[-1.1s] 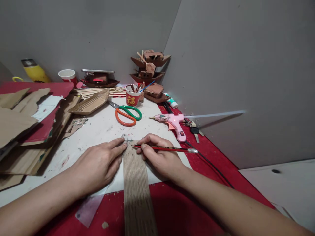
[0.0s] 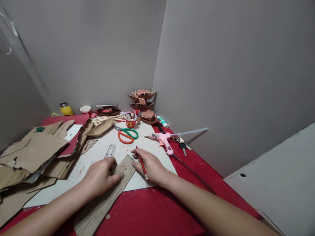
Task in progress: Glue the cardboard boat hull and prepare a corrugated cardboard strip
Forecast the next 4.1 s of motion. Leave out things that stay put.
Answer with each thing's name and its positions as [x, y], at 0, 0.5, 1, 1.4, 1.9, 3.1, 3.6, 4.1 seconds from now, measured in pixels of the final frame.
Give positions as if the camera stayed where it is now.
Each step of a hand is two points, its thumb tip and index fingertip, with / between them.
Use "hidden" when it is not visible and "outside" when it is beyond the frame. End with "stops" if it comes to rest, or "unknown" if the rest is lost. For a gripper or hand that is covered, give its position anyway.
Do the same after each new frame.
corrugated cardboard strip: [108, 193] [123, 150] [43, 159] [36, 154] [49, 157] [38, 151] [44, 142] [50, 142]
red and black pencil: [142, 163] [168, 143] [129, 159] hidden hidden hidden hidden hidden
orange and green scissors: [125, 134] [125, 134] [125, 134] [125, 134] [122, 139] [140, 192] [127, 184] [126, 180]
left hand: [119, 170]/[116, 168] [87, 157]/[89, 152] [96, 160]/[98, 160] [83, 157]/[86, 159] [82, 164]/[87, 163] [100, 154]/[104, 158] [102, 150]/[105, 162] [99, 152]/[104, 157]
right hand: [135, 164]/[131, 154] [149, 139]/[146, 133] [116, 158]/[112, 151] [113, 146]/[110, 137] [124, 140]/[126, 136] [157, 234]/[138, 191] [131, 210]/[134, 193] [130, 201]/[134, 190]

